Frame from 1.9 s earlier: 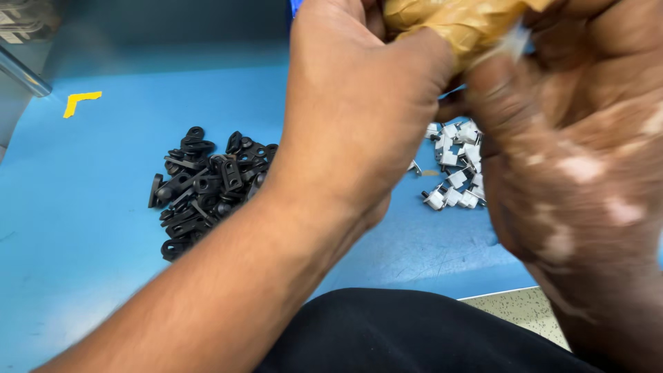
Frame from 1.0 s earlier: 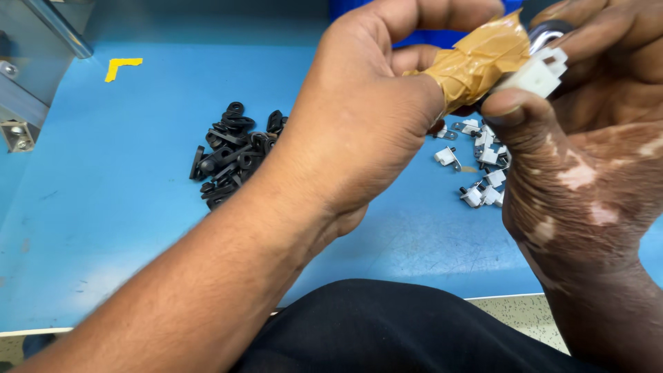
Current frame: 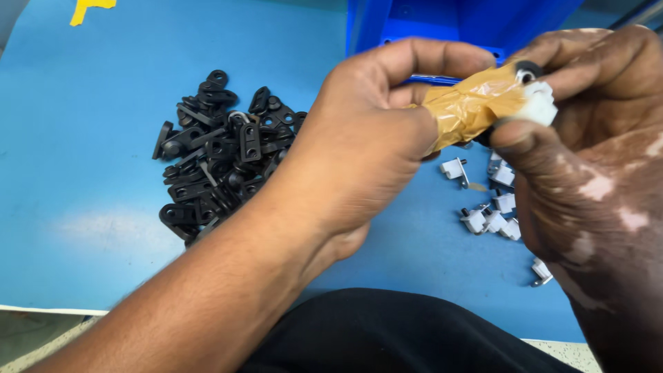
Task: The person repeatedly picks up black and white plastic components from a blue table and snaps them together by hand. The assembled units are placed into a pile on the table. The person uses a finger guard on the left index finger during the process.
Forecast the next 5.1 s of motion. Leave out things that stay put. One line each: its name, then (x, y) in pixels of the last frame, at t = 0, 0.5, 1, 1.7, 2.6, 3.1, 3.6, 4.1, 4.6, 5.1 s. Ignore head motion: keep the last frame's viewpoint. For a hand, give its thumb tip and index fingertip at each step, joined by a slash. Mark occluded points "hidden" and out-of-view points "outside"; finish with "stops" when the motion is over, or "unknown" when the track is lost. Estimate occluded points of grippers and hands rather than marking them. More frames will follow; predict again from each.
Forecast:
white plastic switch: (536, 104) (639, 150) (420, 338) (385, 31) hidden hidden hidden hidden hidden hidden
black rubber cover: (521, 73) (657, 172) (446, 316) (390, 48) stops
white plastic switch: hidden hidden hidden (427, 186) (463, 242) (537, 243) (559, 241) hidden hidden outside
black rubber cover: hidden hidden hidden hidden (425, 198) (462, 218) (458, 273) (618, 229) (595, 239) (573, 249)
left hand: (463, 120)/(494, 63) (553, 151)/(558, 101) (328, 224)/(326, 199) (318, 227)/(330, 216) (367, 212)/(410, 224) unknown
right hand: (511, 135)/(553, 107) (518, 131)/(533, 102) (402, 333)/(419, 306) (428, 208)/(426, 187) (462, 287)/(492, 249) (524, 267)/(529, 198) unknown

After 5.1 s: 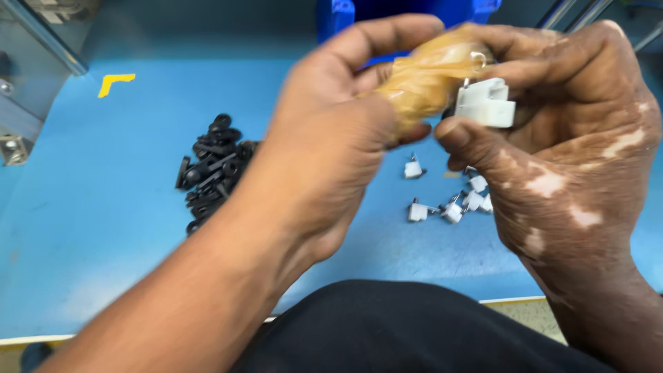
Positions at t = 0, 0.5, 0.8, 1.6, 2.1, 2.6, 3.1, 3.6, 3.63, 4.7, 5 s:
black rubber cover: (354, 51) (354, 51) (354, 51) (354, 51) (354, 51) (369, 145) (380, 218) (372, 224) stops
white plastic switch: (485, 104) (474, 133) (446, 151) (365, 248) stops
black rubber cover: (452, 104) (466, 112) (431, 143) (375, 244) stops
white plastic switch: hidden hidden hidden (414, 178) (441, 108) (426, 184) (416, 235) (404, 240) (404, 240) (445, 75) (447, 60)
black rubber cover: hidden hidden hidden hidden hidden (312, 168) (329, 165) (346, 160) (345, 163) (404, 85) (415, 82)
left hand: (439, 99)/outside (410, 139)/(442, 80) (384, 130)/(403, 112) (324, 173)/(334, 158) (333, 186)/(332, 158) (301, 160)/(308, 138) (306, 180)/(316, 153) (312, 162)/(337, 143) (312, 165)/(337, 147) (389, 118)/(403, 65) (376, 102)/(392, 40)
right hand: (449, 132)/(516, 86) (419, 146)/(499, 94) (427, 186)/(469, 139) (417, 178)/(406, 172) (439, 94)/(436, 96) (361, 51)/(348, 32) (400, 237)/(405, 232) (419, 234)/(426, 218) (413, 239)/(420, 220) (429, 80)/(438, 51) (428, 82)/(460, 44)

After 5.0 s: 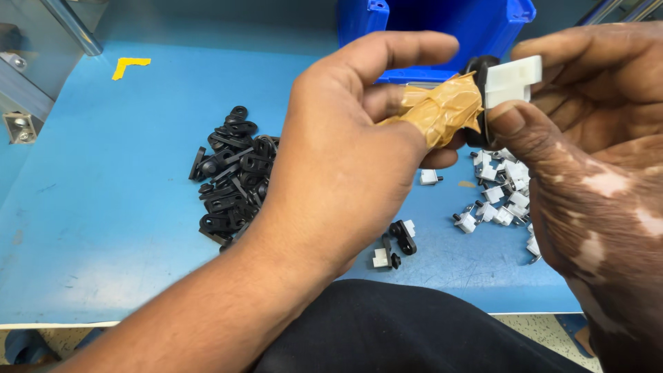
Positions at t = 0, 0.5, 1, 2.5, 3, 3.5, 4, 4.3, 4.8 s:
white plastic switch: (512, 81) (548, 80) (585, 70) (538, 149) (509, 189) (427, 259) stops
black rubber cover: (481, 102) (511, 113) (525, 94) (551, 112) (498, 180) (438, 258) stops
white plastic switch: (429, 176) (429, 176) (429, 176) (429, 176) (429, 176) (429, 176) (428, 168) (432, 169) (467, 153)
black rubber cover: hidden hidden hidden hidden hidden hidden (407, 202) (401, 179) (434, 176)
left hand: (439, 120)/(462, 56) (463, 129)/(503, 67) (480, 104)/(501, 29) (479, 145)/(532, 65) (422, 146)/(425, 128) (361, 169)/(371, 156) (400, 216)/(403, 176) (389, 170)/(405, 161) (394, 159)/(429, 165)
right hand: (504, 105)/(540, 67) (536, 134)/(569, 101) (542, 109)/(567, 80) (497, 190)/(576, 155) (504, 216)/(533, 194) (449, 191)/(441, 176) (424, 177)/(433, 169) (433, 185)/(434, 170) (471, 176)/(477, 147)

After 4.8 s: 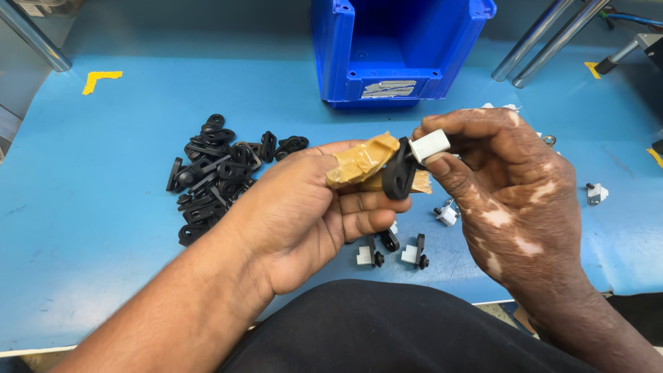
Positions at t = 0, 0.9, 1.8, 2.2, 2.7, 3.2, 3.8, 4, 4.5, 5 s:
white plastic switch: (430, 145) (455, 116) (618, 91) outside outside outside (440, 259) (429, 252) stops
black rubber cover: (399, 169) (422, 144) (520, 90) (617, 105) outside (652, 114) (447, 257) (432, 248) stops
white plastic switch: (448, 214) (448, 214) (448, 214) (448, 214) (448, 214) (448, 214) (448, 214) (432, 216) (468, 146) (495, 104)
black rubber cover: (354, 230) (354, 230) (354, 230) (354, 230) (354, 230) (354, 230) (354, 230) (357, 222) (403, 154) (479, 118)
left hand: (361, 155)/(395, 159) (401, 115)/(412, 95) (471, 96)/(494, 47) (554, 107)/(575, 44) outside (620, 124)/(646, 71) (363, 223)/(378, 192) (353, 229)/(373, 209) (418, 149)/(429, 136) (468, 122)/(498, 126)
right hand: (431, 167)/(435, 138) (429, 131)/(474, 99) (553, 104)/(560, 108) (640, 116)/(630, 103) outside outside (450, 255)/(435, 229) (462, 234)/(447, 209) (522, 153)/(506, 135) (595, 131)/(611, 94)

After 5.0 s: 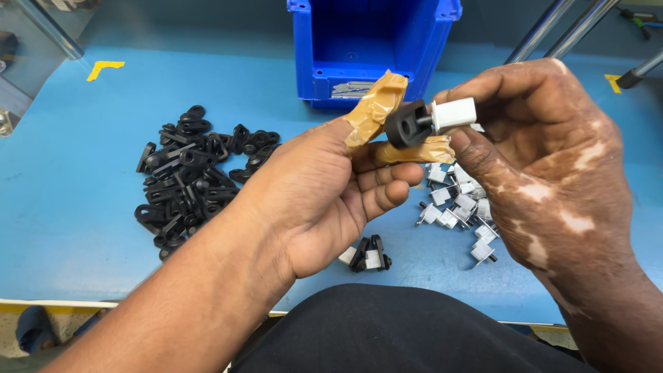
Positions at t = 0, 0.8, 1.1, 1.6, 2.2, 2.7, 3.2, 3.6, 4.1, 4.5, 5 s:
white plastic switch: (454, 113) (492, 69) (512, 101) (544, 101) (491, 129) (503, 127) (500, 133) (483, 144) (484, 157) (509, 157) (498, 190)
black rubber cover: (408, 124) (476, 87) (477, 154) (502, 140) (516, 150) (526, 157) (558, 140) (519, 149) (540, 162) (536, 154) (525, 177)
left hand: (360, 125)/(398, 131) (442, 130)/(472, 42) (464, 116)/(476, 94) (452, 123)/(482, 81) (449, 133)/(454, 76) (505, 129)/(512, 76) (490, 175)/(502, 108) (449, 199)/(466, 131) (478, 194)/(517, 75) (480, 155)/(475, 58) (413, 195)/(423, 155)
right hand: (450, 140)/(465, 102) (517, 109)/(522, 68) (505, 140)/(563, 100) (549, 114)/(558, 91) (490, 158)/(499, 133) (545, 167)/(557, 125) (524, 207)/(576, 148) (509, 219)/(553, 162) (502, 214)/(554, 166) (510, 193)/(573, 155) (498, 212)/(540, 180)

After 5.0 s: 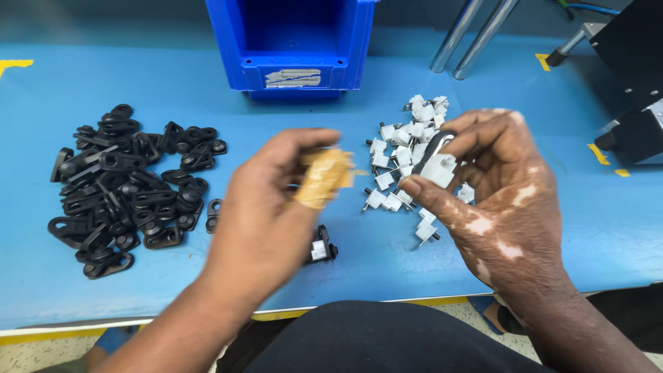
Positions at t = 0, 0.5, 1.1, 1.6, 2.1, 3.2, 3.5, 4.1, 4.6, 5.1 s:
white plastic switch: (438, 169) (316, 251) hidden hidden hidden hidden hidden hidden hidden hidden
black rubber cover: (430, 151) (304, 245) (287, 200) hidden hidden hidden hidden hidden hidden hidden
black rubber cover: (213, 216) (213, 216) (213, 216) (213, 216) (213, 216) (305, 191) (305, 193) (299, 200) (307, 197) (308, 196)
white plastic switch: (465, 193) (465, 193) (465, 193) (465, 193) (465, 193) (465, 193) (465, 193) (465, 193) (487, 175) hidden
left hand: (326, 179)/(334, 137) (331, 269)/(298, 188) (306, 224)/(287, 197) unknown
right hand: (408, 188)/(444, 154) (317, 239)/(313, 205) (382, 234)/(388, 216) (319, 232)/(338, 226) (314, 226)/(330, 224) (338, 231)/(344, 224) (329, 229)/(336, 224) (318, 226)/(328, 224) (499, 180)/(540, 169) (441, 115)/(438, 116)

